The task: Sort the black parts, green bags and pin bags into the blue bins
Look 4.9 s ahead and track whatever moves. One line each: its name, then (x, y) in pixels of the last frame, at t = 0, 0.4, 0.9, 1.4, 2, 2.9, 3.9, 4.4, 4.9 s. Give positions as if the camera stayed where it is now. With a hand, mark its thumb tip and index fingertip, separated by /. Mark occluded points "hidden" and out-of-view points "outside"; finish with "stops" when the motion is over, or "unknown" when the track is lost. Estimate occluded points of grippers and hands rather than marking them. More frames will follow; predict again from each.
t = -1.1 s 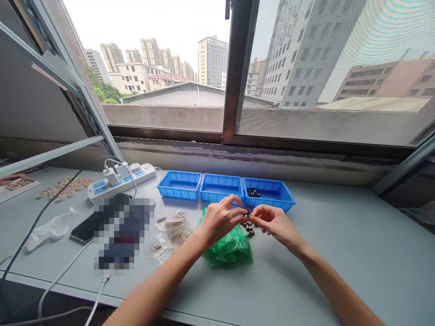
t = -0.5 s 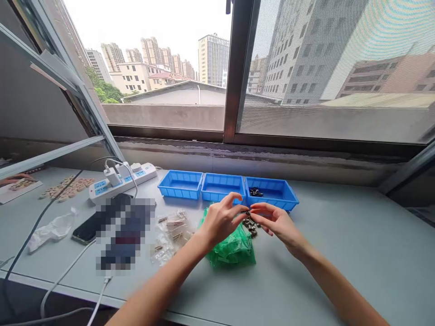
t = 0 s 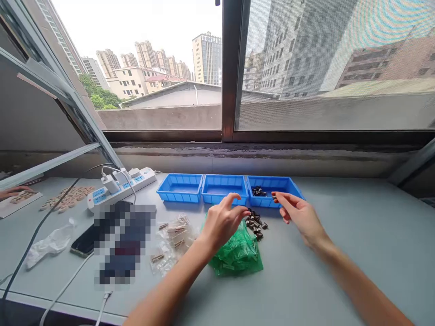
small black part with metal end: hidden hidden hidden (261, 225) (252, 217) (260, 208) (264, 203) (255, 209) (253, 212)
left hand: (247, 210)/(243, 210) (247, 207)/(242, 207) (252, 217)/(240, 218) (256, 221)/(246, 220) (256, 227)/(248, 221) (252, 210)/(243, 210) (249, 212)/(245, 216) (251, 215)/(247, 213) (252, 215)/(250, 210)
right hand: (273, 193)/(269, 196) (274, 193)/(270, 193) (265, 224)/(265, 228) (265, 225)/(260, 226) (253, 216)/(249, 216) (259, 208)/(262, 208) (261, 203)/(259, 202) (256, 208)/(251, 208) (253, 212)/(249, 211)

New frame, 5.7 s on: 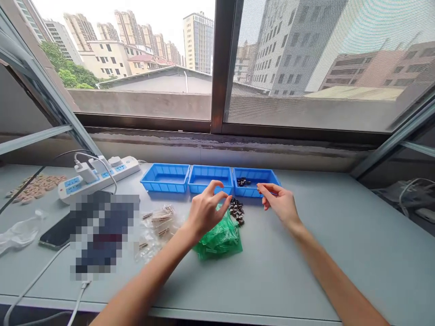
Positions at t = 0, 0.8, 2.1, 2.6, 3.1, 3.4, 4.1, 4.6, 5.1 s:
left hand: (230, 195)/(225, 201) (230, 199)/(228, 202) (227, 194)/(223, 202) (229, 196)/(225, 202) (230, 197)/(226, 202) (230, 199)/(226, 202) (232, 195)/(231, 196) (235, 193)/(234, 186) (232, 187)/(233, 181)
right hand: (255, 184)/(255, 188) (253, 186)/(251, 190) (289, 172)/(283, 181) (273, 175)/(269, 182) (262, 181)/(254, 184) (260, 183)/(252, 185) (241, 200)/(240, 196) (237, 219)/(234, 204) (242, 212)/(239, 209)

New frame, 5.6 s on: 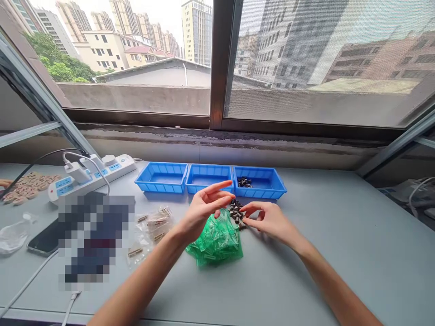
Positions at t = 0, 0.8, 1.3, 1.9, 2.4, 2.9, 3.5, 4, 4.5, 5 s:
small black part with metal end: (243, 216) (240, 204) (239, 204) (242, 209) (238, 204) (257, 191) (258, 190) hidden hidden hidden
left hand: (236, 197)/(233, 182) (244, 207)/(240, 203) (242, 208)/(241, 204) (243, 208)/(244, 208) (244, 207)/(236, 207) (234, 194)/(232, 194) (232, 187)/(232, 192) (234, 189)/(233, 199) (230, 187)/(230, 194) (230, 188)/(232, 195)
right hand: (244, 220)/(239, 215) (240, 205)/(239, 205) (241, 204)/(239, 204) (239, 210)/(246, 211) (241, 205)/(239, 205) (256, 190)/(253, 191) (256, 187)/(255, 188) (241, 208)/(238, 198) (239, 225)/(233, 213) (242, 214)/(240, 209)

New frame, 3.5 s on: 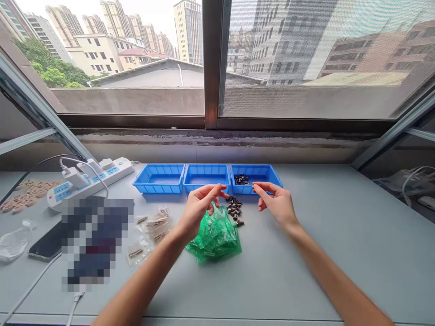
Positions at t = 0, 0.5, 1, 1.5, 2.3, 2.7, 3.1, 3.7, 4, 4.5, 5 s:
small black part with metal end: hidden hidden hidden hidden (242, 206) (242, 206) (242, 208) (237, 206) (233, 207) (223, 202) (223, 200)
left hand: (227, 185)/(228, 190) (229, 187)/(229, 197) (225, 186)/(227, 192) (226, 186)/(228, 193) (224, 185)/(226, 194) (221, 182)/(224, 193) (222, 183)/(224, 193) (245, 211)/(240, 204) (239, 208)/(238, 206) (229, 200)/(230, 204) (233, 202)/(228, 205)
right hand: (251, 184)/(251, 186) (238, 205)/(235, 196) (237, 222)/(231, 211) (240, 212)/(238, 207) (245, 205)/(241, 203) (244, 208)/(239, 208) (243, 209)/(242, 207) (243, 199)/(236, 195) (238, 202)/(235, 202) (235, 205)/(234, 204) (232, 205)/(228, 208)

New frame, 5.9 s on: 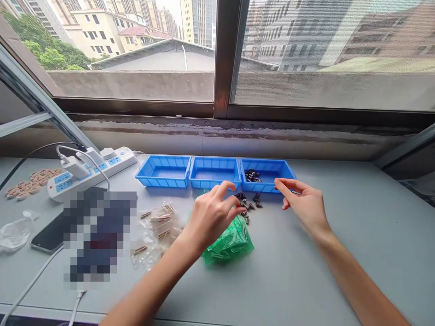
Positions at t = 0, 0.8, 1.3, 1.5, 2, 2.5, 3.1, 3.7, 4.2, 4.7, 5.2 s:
small black part with metal end: hidden (261, 212) (261, 214) (257, 209) (250, 210) (248, 206) (248, 204) (244, 205) (256, 196) (259, 193) (267, 184)
left hand: (242, 203)/(234, 207) (240, 205)/(231, 209) (238, 205)/(234, 208) (245, 216)/(233, 212) (254, 212)/(244, 211) (254, 211)/(244, 206) (248, 205)/(246, 202) (252, 210)/(240, 207) (239, 199)/(235, 205) stops
right hand: (272, 180)/(273, 183) (259, 213)/(257, 211) (263, 215)/(256, 214) (258, 211)/(253, 205) (249, 208)/(247, 196) (251, 202)/(248, 197) (247, 204)/(243, 199) (246, 203)/(242, 200) (255, 191)/(249, 197) (259, 189)/(254, 194) (265, 184)/(262, 182)

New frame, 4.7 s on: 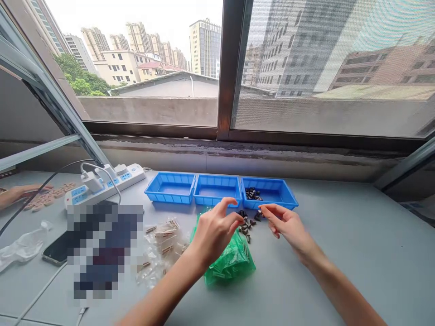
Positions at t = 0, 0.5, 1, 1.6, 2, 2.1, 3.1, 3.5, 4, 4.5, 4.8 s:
small black part with metal end: (260, 210) (267, 202) hidden hidden hidden hidden hidden hidden hidden hidden hidden
left hand: (237, 217)/(239, 222) (239, 215)/(239, 221) (239, 215)/(240, 219) (238, 216)/(241, 219) (240, 220)/(239, 224) (240, 220)/(239, 224) (242, 226)/(239, 226) (242, 223)/(239, 225) (240, 225)/(239, 226) (241, 229)/(238, 221) (247, 222)/(243, 213)
right hand: (260, 206)/(256, 211) (265, 202)/(263, 199) (263, 214)/(259, 211) (261, 220)/(255, 220) (258, 224)/(253, 223) (257, 224)/(253, 223) (258, 223)/(255, 222) (256, 224)/(253, 225) (254, 225)/(249, 227) (252, 224)/(247, 224) (248, 224)/(244, 216)

